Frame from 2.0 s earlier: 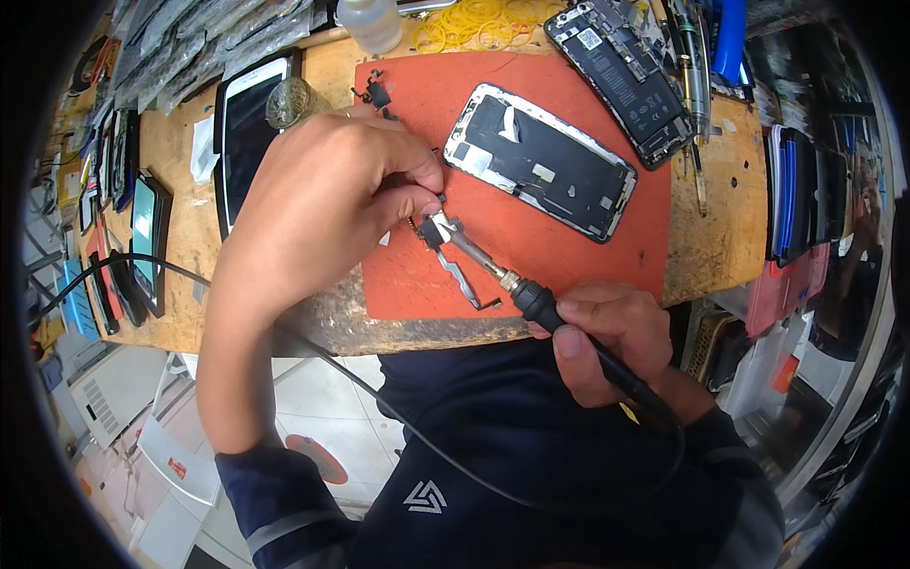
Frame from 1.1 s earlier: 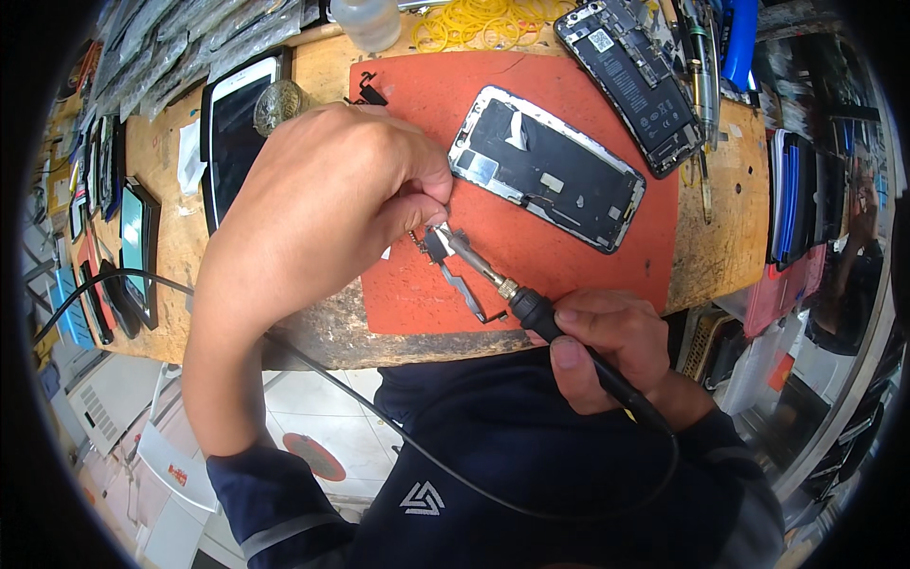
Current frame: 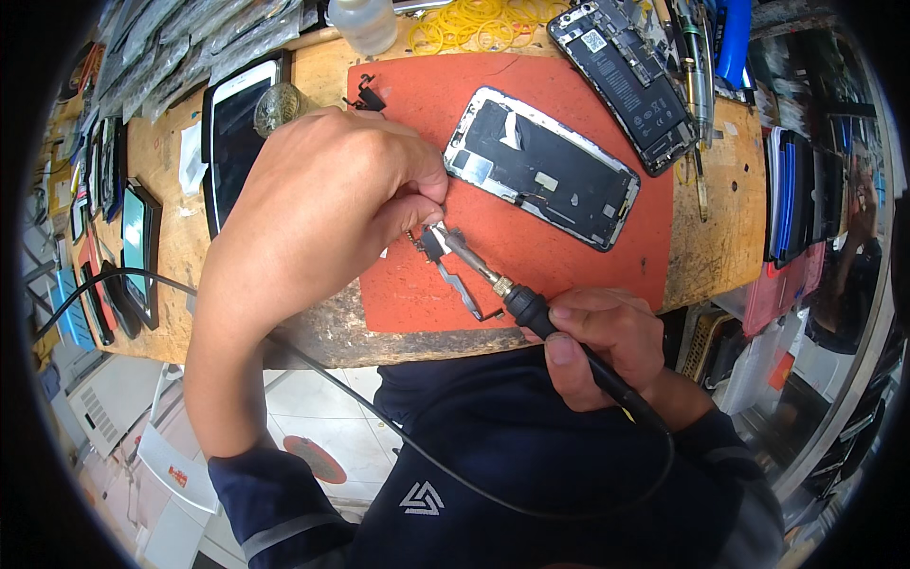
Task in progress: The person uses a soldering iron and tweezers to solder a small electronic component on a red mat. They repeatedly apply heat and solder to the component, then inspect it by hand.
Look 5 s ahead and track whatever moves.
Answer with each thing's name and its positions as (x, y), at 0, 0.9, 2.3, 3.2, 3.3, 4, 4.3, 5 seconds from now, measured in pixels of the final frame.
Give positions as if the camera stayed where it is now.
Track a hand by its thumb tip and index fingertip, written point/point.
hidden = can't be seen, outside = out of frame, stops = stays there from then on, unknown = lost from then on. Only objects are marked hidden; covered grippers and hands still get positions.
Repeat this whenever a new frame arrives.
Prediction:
black-handled soldering iron: (529, 309) (529, 307) (719, 241) (673, 241) (673, 241) (685, 186) (549, 305) (546, 268)
spool of solder wire: hidden hidden hidden hidden hidden (408, 289) (432, 394) (406, 344)
right hand: (538, 339)/(556, 319) (542, 335)/(557, 319) (688, 271)/(720, 265) (644, 272)/(677, 269) (645, 272)/(678, 269) (566, 343)/(648, 284) (509, 366)/(535, 366) (504, 352)/(523, 333)

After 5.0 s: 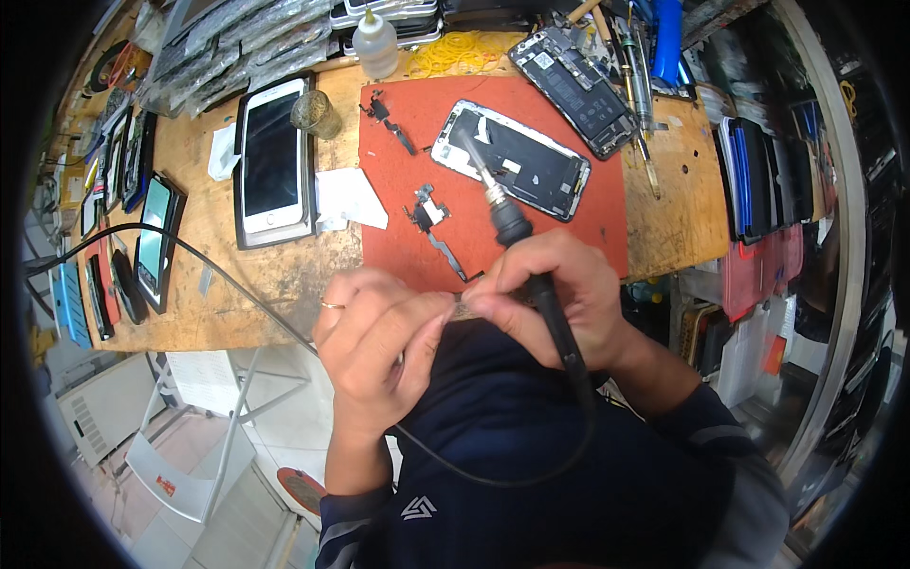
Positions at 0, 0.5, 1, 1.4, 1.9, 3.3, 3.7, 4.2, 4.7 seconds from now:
black-handled soldering iron: (512, 225) (520, 253) (525, 273) (512, 252) (517, 248) (532, 246) (555, 256) (598, 279) (557, 251)
flex cable component with silver plate: (428, 216) (428, 216) (428, 216) (428, 216) (428, 216) (435, 221) (453, 227) (460, 230) (455, 235)
spool of solder wire: (399, 305) (387, 287) (391, 287) (391, 287) (391, 286) (376, 284) (385, 283) (407, 260) (415, 285)
left hand: (439, 304)/(437, 292) (400, 252)/(398, 236) (401, 253)/(397, 236) (401, 253)/(397, 236) (402, 250)/(399, 235) (395, 229)/(395, 221) (401, 238)/(404, 231) (433, 218)/(434, 220) (429, 250)/(430, 243)
right hand: (483, 304)/(497, 278) (535, 345)/(528, 254) (526, 307)/(542, 260) (518, 311)/(508, 262) (526, 283)/(533, 241) (550, 265)/(553, 234) (572, 263)/(575, 241) (616, 296)/(620, 265) (570, 265)/(577, 240)

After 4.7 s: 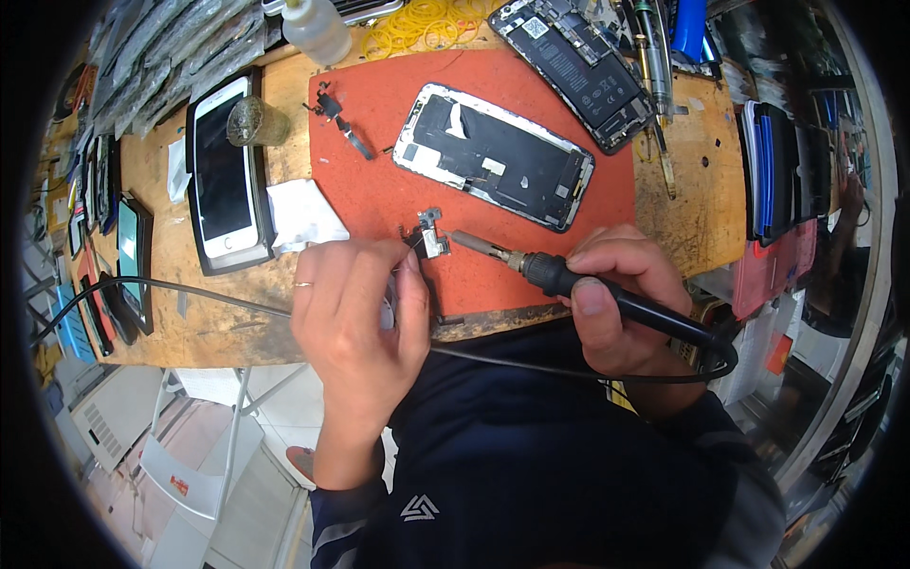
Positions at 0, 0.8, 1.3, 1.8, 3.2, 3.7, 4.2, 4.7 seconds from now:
black-handled soldering iron: (549, 273) (543, 270) (542, 270) (542, 270) (538, 273) (531, 274) stops
right hand: (564, 290)/(574, 260) (556, 291)/(568, 255) (557, 287)/(567, 256) (556, 287)/(566, 256) (553, 294)/(562, 259) (546, 294)/(556, 258) stops

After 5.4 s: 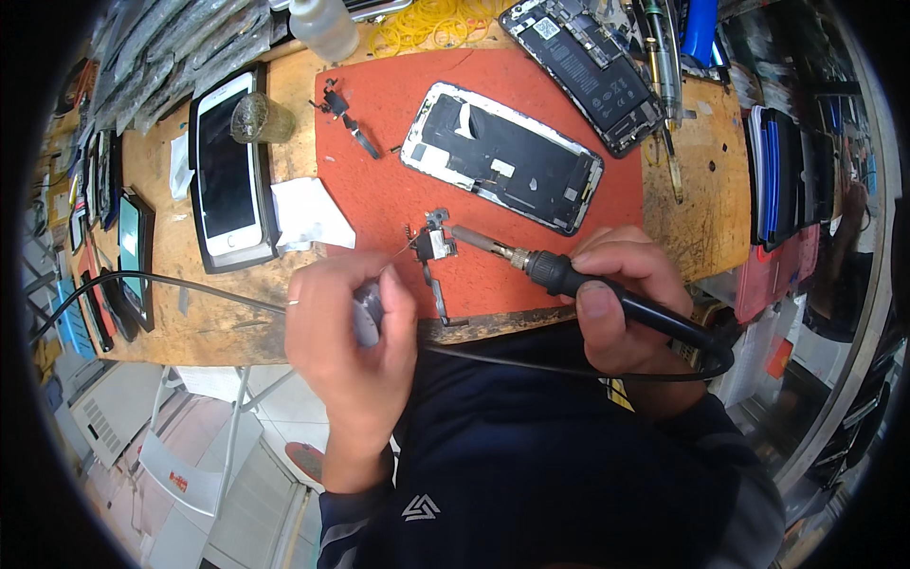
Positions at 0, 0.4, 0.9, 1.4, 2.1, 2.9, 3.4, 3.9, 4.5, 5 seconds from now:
black-handled soldering iron: (553, 272) (623, 265) (684, 251) (722, 249) (740, 259) (565, 313) (545, 313) (541, 307) stops
spool of solder wire: (367, 312) (116, 203) hidden hidden hidden hidden hidden hidden hidden hidden
long metal tweezers: hidden hidden hidden hidden outside (299, 298) (310, 293) (326, 296) stops
left hand: (381, 270)/(373, 268) (77, 207)/(99, 134) unknown
right hand: (567, 293)/(579, 260) (633, 301)/(641, 260) (679, 282)/(699, 252) (694, 277)/(735, 262) (728, 293)/(745, 268) (569, 347)/(589, 320) (557, 344)/(570, 311) (554, 338)/(571, 304) stops

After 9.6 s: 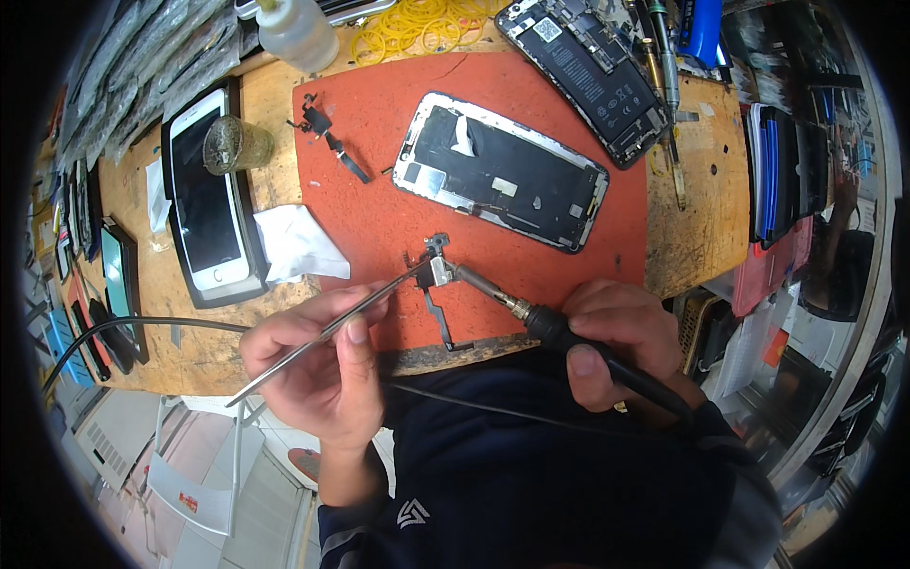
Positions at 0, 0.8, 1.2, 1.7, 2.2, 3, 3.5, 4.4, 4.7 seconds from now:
long metal tweezers: (328, 331) (330, 330) (331, 331) (332, 330) (332, 330) (331, 330) (331, 330) (318, 331) (286, 330)

